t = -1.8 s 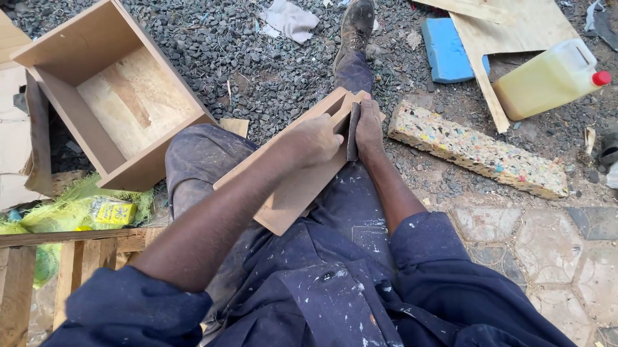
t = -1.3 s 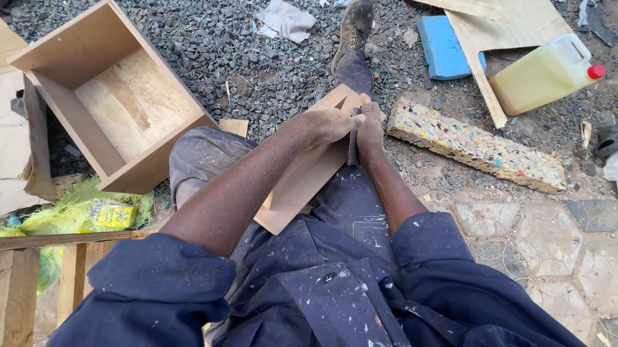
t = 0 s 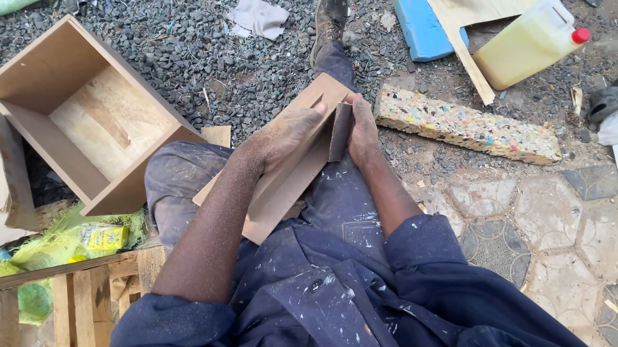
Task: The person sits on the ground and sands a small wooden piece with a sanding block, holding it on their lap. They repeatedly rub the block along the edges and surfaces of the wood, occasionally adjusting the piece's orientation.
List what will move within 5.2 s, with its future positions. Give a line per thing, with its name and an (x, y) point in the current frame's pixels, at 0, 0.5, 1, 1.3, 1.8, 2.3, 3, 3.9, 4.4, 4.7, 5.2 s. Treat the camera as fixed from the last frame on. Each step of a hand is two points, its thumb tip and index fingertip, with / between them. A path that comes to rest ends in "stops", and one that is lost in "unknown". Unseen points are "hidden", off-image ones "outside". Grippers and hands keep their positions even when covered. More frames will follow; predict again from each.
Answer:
dark folded sandpaper block: (340, 132) (331, 130) (344, 129) (340, 126) (341, 132) (336, 125) (346, 125) (369, 100) (372, 113) (366, 125) (357, 131)
left hand: (327, 105)/(323, 115) (318, 98)/(319, 112) (304, 101)/(307, 112) (302, 88)/(308, 107) (303, 86)/(307, 107) (301, 86)/(307, 106) (301, 89)/(305, 109) (299, 96)/(312, 109) (306, 94)/(311, 109) (304, 93)/(307, 107) (304, 89)/(308, 102)
right hand: (362, 98)/(351, 100) (325, 107)/(346, 89) (347, 112)/(366, 104) (346, 108)/(356, 99) (333, 119)/(348, 104) (323, 135)/(337, 107) (337, 134)/(337, 121) (368, 106)/(356, 74) (363, 107)/(365, 82) (347, 131)/(351, 109) (341, 128)/(342, 122)

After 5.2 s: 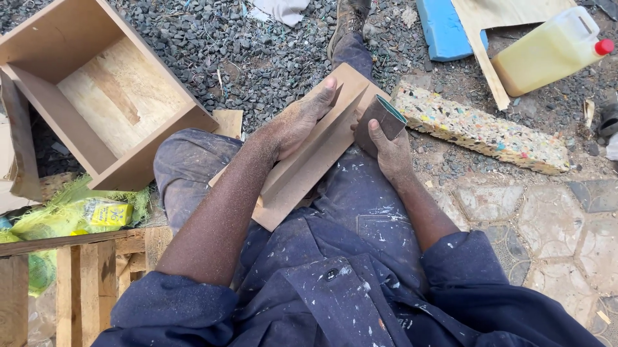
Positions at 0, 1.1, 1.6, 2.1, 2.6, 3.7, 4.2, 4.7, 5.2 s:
dark folded sandpaper block: (380, 124) (358, 130) (355, 126) (357, 122) (343, 130) (367, 106) (363, 109) (359, 111) (358, 111)
left hand: (332, 76)/(330, 90) (333, 86)/(335, 90) (328, 99)/(333, 94) (333, 84)/(338, 85) (329, 77)/(334, 80) (327, 68)/(330, 93) (328, 73)/(329, 96) stops
right hand: (364, 119)/(364, 114) (352, 122)/(369, 96) (339, 130)/(363, 93) (338, 133)/(366, 93) (334, 142)/(351, 102) (365, 116)/(361, 89) (352, 131)/(358, 89) stops

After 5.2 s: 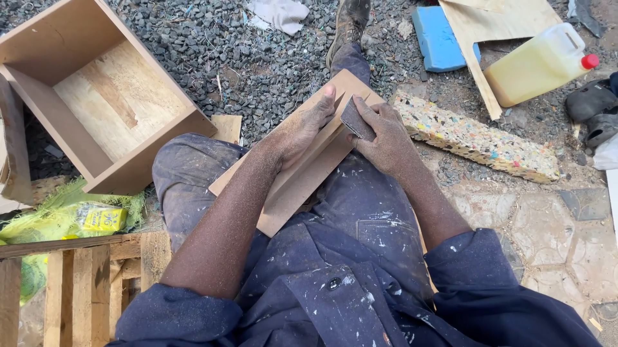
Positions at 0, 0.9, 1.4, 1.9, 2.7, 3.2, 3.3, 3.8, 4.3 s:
dark folded sandpaper block: (356, 120) (393, 98) (378, 116) (384, 112) (380, 111) (337, 154) (358, 128) (331, 149) (364, 113)
left hand: (331, 85)/(331, 104) (336, 85)/(334, 105) (335, 84)/(334, 106) (334, 80)/(334, 104) (319, 74)/(331, 105) (311, 66)/(336, 105) (307, 75)/(330, 108) (290, 72)/(332, 109) (295, 82)/(346, 112)
right hand: (349, 135)/(355, 95) (378, 112)/(393, 68) (367, 128)/(375, 90) (372, 126)/(377, 92) (377, 128)/(383, 81) (341, 166)/(325, 132) (365, 138)/(357, 104) (342, 170)/(330, 129) (363, 127)/(376, 88)

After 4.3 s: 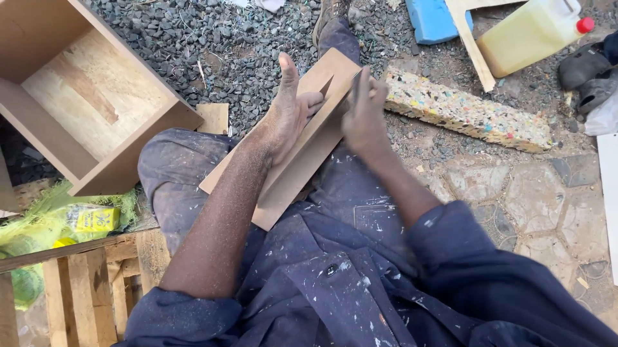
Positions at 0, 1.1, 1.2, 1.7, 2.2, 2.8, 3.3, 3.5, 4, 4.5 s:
dark folded sandpaper block: (355, 94) (383, 95) (385, 83) (348, 94) (364, 80) (384, 90) (397, 84) (367, 104) (378, 125) (402, 96)
left hand: (279, 65)/(337, 94) (297, 69)/(328, 100) (296, 68)/(326, 97) (286, 75)/(326, 105) (291, 80)/(329, 112) (293, 73)/(323, 104) (291, 73)/(321, 100) (289, 67)/(325, 96) (288, 71)/(322, 100) (290, 72)/(322, 102)
right hand: (354, 109)/(366, 67) (362, 79)/(378, 88) (364, 75)/(392, 73) (361, 88)/(345, 89) (375, 71)/(360, 74) (393, 94)/(388, 83) (408, 80)/(409, 60) (384, 95)/(381, 81) (376, 100)/(376, 100) (395, 66)/(396, 69)

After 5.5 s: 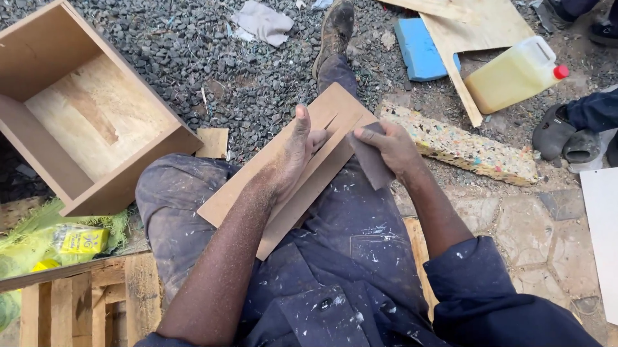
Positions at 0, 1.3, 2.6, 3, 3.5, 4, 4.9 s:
dark folded sandpaper block: (372, 155) (346, 167) (320, 149) (324, 144) (378, 90) (325, 136) (334, 140)
left hand: (294, 105)/(323, 130) (298, 109)/(321, 132) (291, 114)/(332, 127) (289, 113)/(327, 128) (292, 112)/(319, 126) (289, 112)/(314, 126) (296, 122)/(320, 127)
right hand: (356, 129)/(367, 136) (326, 143)/(340, 147) (332, 134)/(334, 125) (329, 129)/(346, 118) (364, 98)/(372, 84) (342, 144)/(325, 139) (336, 146)/(327, 145)

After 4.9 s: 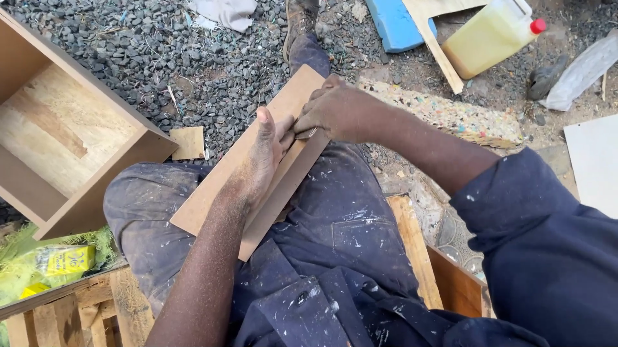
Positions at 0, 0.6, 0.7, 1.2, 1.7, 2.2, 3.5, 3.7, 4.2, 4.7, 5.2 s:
dark folded sandpaper block: (307, 128) (341, 88) (348, 84) (340, 105) (316, 134) (342, 123) (322, 152) (326, 141) (360, 106) (330, 112) (319, 130)
left hand: (257, 114)/(291, 116) (256, 109)/(283, 110) (255, 108)/(288, 108) (253, 103)/(289, 111) (231, 95)/(282, 106) (237, 103)/(282, 112) (243, 117)/(265, 97) (240, 116)/(258, 95) (241, 117)/(279, 110) (241, 105)/(280, 113) (239, 105)/(280, 113)
right hand: (310, 134)/(301, 134) (364, 76)/(339, 91) (374, 83)/(344, 80) (338, 117)/(325, 85) (325, 146)/(311, 114) (342, 111)/(339, 111) (300, 145)/(309, 136) (308, 131)/(317, 124) (353, 106)/(365, 84) (346, 115)/(328, 94) (327, 139)/(313, 116)

